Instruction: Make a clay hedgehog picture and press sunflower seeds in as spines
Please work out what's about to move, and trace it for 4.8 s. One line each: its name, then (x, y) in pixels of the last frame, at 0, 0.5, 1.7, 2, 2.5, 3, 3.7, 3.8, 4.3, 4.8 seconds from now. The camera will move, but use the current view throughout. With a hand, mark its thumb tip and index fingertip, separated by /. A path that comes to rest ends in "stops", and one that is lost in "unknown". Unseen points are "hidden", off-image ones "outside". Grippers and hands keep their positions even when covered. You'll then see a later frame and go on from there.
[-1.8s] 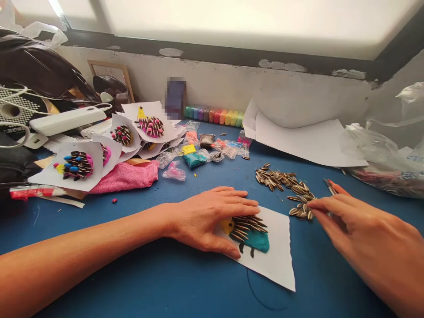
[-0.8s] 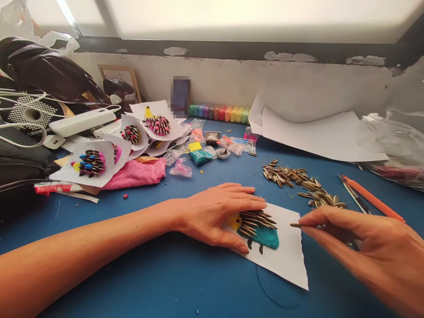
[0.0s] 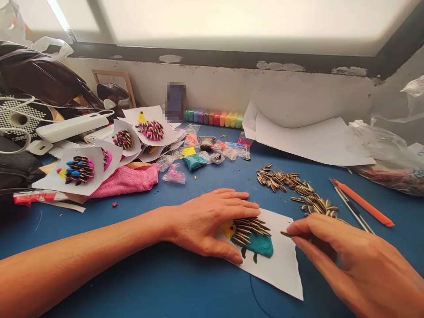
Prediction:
striped sunflower seed: (286, 234) (274, 229) (270, 234) (268, 233) stops
right hand: (298, 234)/(290, 238) (283, 230)/(276, 232) (278, 238)/(274, 238) (277, 241)/(274, 245) (279, 243)/(271, 240) (281, 240)/(272, 244) (278, 242)/(267, 236) (282, 239)/(271, 233) (320, 210)/(315, 212) (313, 210)/(309, 216)

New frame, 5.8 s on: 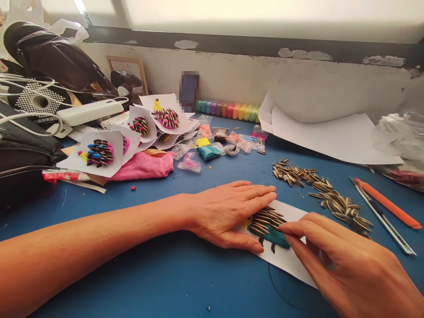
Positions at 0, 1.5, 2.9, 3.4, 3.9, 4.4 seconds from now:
striped sunflower seed: hidden hidden hidden (316, 198) (327, 217) (289, 234)
left hand: (264, 255)/(279, 200) (264, 259)/(280, 201) (267, 261)/(281, 200) (272, 263)/(278, 198) (268, 260)/(276, 200) (270, 260)/(276, 201)
right hand: (294, 235)/(284, 234) (285, 233)/(279, 237) (348, 202)/(334, 205) (321, 195)/(319, 201) (328, 215)/(323, 216) (298, 240)/(291, 237)

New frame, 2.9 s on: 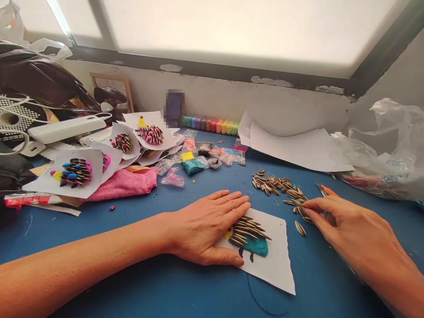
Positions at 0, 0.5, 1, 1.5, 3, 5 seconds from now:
striped sunflower seed: hidden (288, 203) (293, 221) (262, 240) hidden hidden
left hand: (243, 269)/(256, 208) (247, 271)/(253, 207) (245, 267)/(252, 209) (246, 268)/(252, 210) (248, 294)/(252, 210) (251, 281)/(241, 207)
right hand: (310, 206)/(302, 209) (291, 201)/(291, 206) (293, 219)/(290, 220) (268, 245)/(263, 243) unknown

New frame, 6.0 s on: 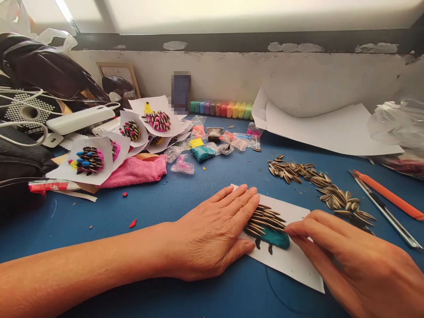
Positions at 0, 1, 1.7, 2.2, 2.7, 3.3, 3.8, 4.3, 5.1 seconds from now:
striped sunflower seed: hidden hidden (319, 203) (321, 197) (299, 209) (266, 229) (263, 228) hidden hidden

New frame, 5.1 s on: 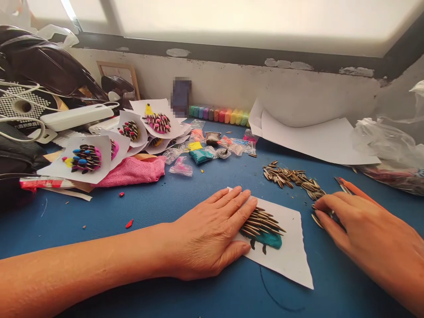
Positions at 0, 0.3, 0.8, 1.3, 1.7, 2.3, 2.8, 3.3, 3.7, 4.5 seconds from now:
striped sunflower seed: hidden (301, 226) (275, 234) (271, 233) (270, 232) hidden hidden hidden hidden hidden

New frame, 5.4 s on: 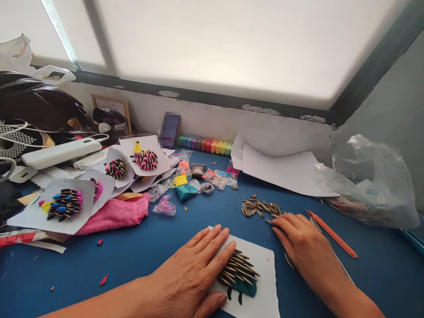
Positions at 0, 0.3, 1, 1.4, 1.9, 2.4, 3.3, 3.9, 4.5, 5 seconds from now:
striped sunflower seed: hidden hidden hidden hidden hidden hidden (281, 238) (264, 279) (256, 276) (252, 276)
right hand: (275, 225)/(270, 226) (278, 220)/(272, 220) (282, 226)/(279, 224) (309, 228)/(298, 221) (289, 230)/(284, 234) (305, 235)/(297, 237) (283, 248)/(281, 248) (270, 286)/(264, 278) (265, 286)/(258, 282) (265, 287)/(261, 292)

